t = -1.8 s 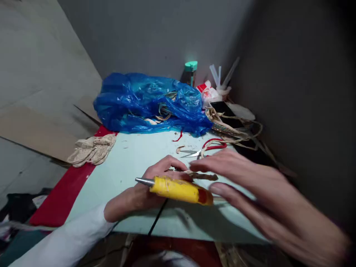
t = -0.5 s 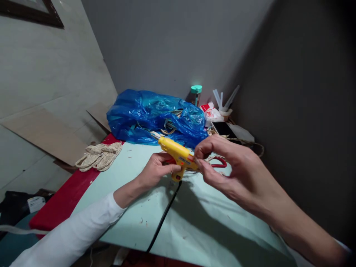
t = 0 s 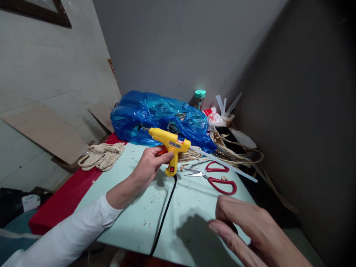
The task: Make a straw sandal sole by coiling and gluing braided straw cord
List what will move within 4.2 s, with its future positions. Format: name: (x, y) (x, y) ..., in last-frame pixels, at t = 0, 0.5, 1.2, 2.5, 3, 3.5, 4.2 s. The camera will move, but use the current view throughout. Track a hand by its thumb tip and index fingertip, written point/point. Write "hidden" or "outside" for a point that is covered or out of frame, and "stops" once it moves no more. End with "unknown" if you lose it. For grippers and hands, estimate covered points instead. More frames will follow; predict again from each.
yellow hot glue gun: (171, 145) (176, 144) (180, 150) hidden hidden (220, 162) (227, 157)
coiled braided straw sole: (188, 156) (194, 157) (194, 146) (178, 165) (180, 172) (186, 180) (192, 197)
left hand: (178, 153)/(178, 150) (183, 153)/(184, 149) (178, 154)/(181, 151) (168, 163)/(174, 155) (171, 165)/(172, 160) (175, 168)/(177, 163) (182, 180)/(189, 176)
right hand: (214, 222)/(228, 241) (241, 266)/(218, 243) (168, 174)/(175, 170) unknown

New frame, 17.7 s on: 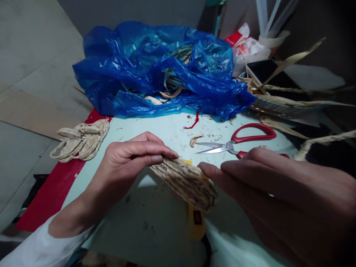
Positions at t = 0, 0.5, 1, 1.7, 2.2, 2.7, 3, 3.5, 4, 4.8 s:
coiled braided straw sole: (184, 182) (180, 177) (188, 179) (193, 179) (193, 178) (192, 178) (192, 178) (193, 176) (192, 182) (187, 190)
left hand: (165, 154)/(175, 155) (164, 151)/(174, 154) (167, 154)/(177, 156) (177, 172)/(184, 160) (174, 172)/(188, 166) (175, 172)/(186, 166) (178, 172)/(187, 166) (177, 171)/(184, 158) (128, 128)/(117, 102) (145, 148)/(147, 151)
right hand: (220, 182)/(222, 179) (196, 200)/(194, 165) (193, 192)/(192, 168) (195, 190)/(194, 169) (196, 193)/(195, 165) (196, 193)/(196, 163) (196, 192)/(195, 165) (199, 188)/(199, 165) (206, 196)/(210, 167) (210, 197)/(209, 168)

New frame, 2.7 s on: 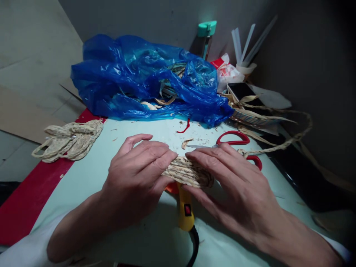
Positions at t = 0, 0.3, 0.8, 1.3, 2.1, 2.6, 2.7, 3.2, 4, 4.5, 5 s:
coiled braided straw sole: (185, 171) (185, 171) (185, 170) (185, 172) (181, 177) (186, 177) (186, 178) (185, 179) (189, 178) (190, 180) (197, 176)
left hand: (169, 168)/(180, 161) (172, 168)/(180, 161) (171, 167)/(178, 155) (132, 126)/(125, 103) (147, 142)/(150, 144) (187, 192)/(187, 159) (188, 191)/(188, 162) (187, 191)/(187, 165) (181, 188)/(180, 158) (180, 198)/(184, 158) (165, 164)/(172, 138)
right hand: (187, 183)/(188, 158) (188, 183)/(187, 160) (190, 179)/(191, 159) (196, 184)/(200, 158) (199, 184)/(199, 160) (190, 187)/(194, 164) (190, 188)/(194, 163) (185, 197)/(186, 164) (192, 188)/(195, 166) (192, 188)/(193, 166) (203, 183)/(205, 161)

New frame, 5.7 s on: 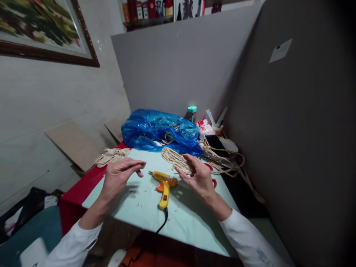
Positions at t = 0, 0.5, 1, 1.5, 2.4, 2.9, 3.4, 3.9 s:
coiled braided straw sole: (177, 161) (181, 160) (176, 171) (175, 155) (172, 161) (168, 165) stops
left hand: (143, 164)/(145, 163) (74, 148)/(66, 137) (168, 173)/(179, 162) (169, 156)/(176, 151) (166, 164)/(173, 155) (159, 166)/(169, 160) stops
right hand: (178, 167)/(182, 157) (179, 166)/(185, 156) (172, 174)/(176, 162) (173, 160)/(176, 150) (169, 166)/(173, 155) (177, 162)/(173, 159) (177, 166)/(173, 166) (177, 163)/(173, 161)

